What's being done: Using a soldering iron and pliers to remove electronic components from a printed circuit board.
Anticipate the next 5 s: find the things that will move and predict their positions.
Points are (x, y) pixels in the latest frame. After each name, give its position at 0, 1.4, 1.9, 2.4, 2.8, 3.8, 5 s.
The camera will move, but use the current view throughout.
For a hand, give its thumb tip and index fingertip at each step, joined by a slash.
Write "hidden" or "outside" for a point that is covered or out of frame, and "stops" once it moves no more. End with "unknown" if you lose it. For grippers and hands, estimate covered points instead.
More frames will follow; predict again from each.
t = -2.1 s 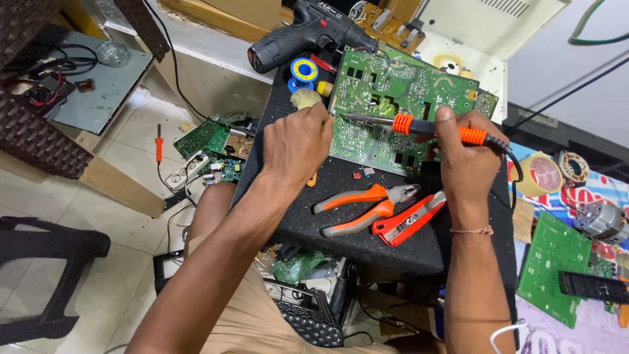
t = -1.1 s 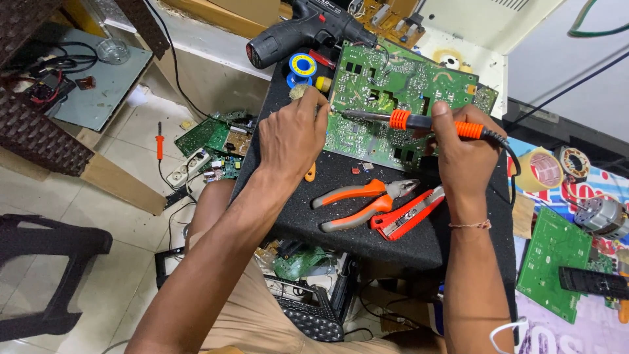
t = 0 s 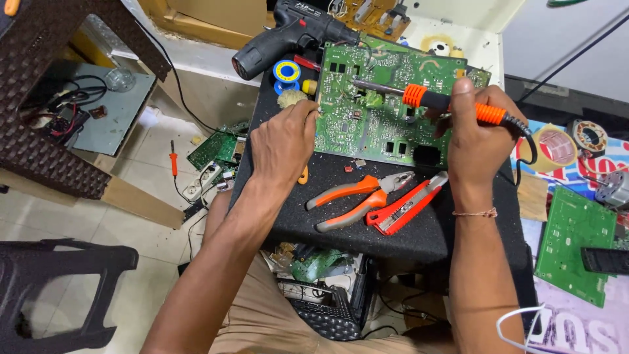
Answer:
orange and black soldering iron: (429, 99) (501, 199) (520, 226) (501, 230) (511, 236) (517, 229) (509, 237)
thin piece of solder wire: hidden hidden hidden (324, 141) (326, 166) stops
left hand: (316, 114)/(313, 108) (291, 121)/(288, 102) (326, 137)/(328, 121) (313, 125)/(320, 123) (318, 155)/(324, 146) (305, 138)/(300, 159) (303, 146)/(297, 160)
right hand: (463, 79)/(460, 121) (549, 208)/(509, 218) (554, 254)/(530, 260) (527, 255)/(506, 257) (532, 267)/(516, 259) (521, 251)/(505, 250) (527, 262)/(502, 264)

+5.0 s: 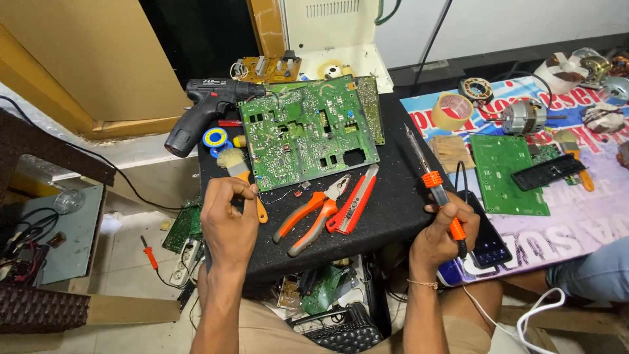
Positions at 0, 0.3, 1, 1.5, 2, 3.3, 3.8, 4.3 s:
orange and black soldering iron: (436, 189) (431, 188) (431, 188) (426, 187) stops
left hand: (251, 188)/(250, 201) (252, 185)/(255, 194) (257, 183)/(245, 211) (252, 184)/(245, 196) (253, 182)/(242, 188) (254, 159)/(248, 153) (241, 165)/(237, 157) (276, 211)/(270, 203)
right hand: (454, 201)/(443, 212) (445, 204)/(441, 212) (428, 208)/(430, 214) (422, 206)/(430, 212) (426, 209)/(426, 206) (429, 208)/(433, 208) stops

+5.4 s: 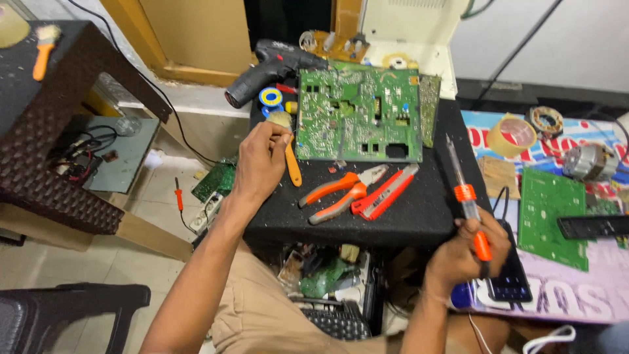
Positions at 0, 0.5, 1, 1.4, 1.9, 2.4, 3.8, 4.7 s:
orange and black soldering iron: (469, 204) (445, 168) (373, 127) (358, 134) (354, 134) (352, 135) stops
left hand: (286, 137)/(287, 135) (285, 125)/(284, 119) (282, 124)/(283, 121) (283, 127)/(282, 124) (283, 127)/(282, 127) stops
right hand: (471, 219)/(458, 229) (470, 181)/(473, 196) (387, 126)/(397, 144) (369, 131)/(379, 147) (362, 129)/(374, 147) (359, 131)/(371, 148) stops

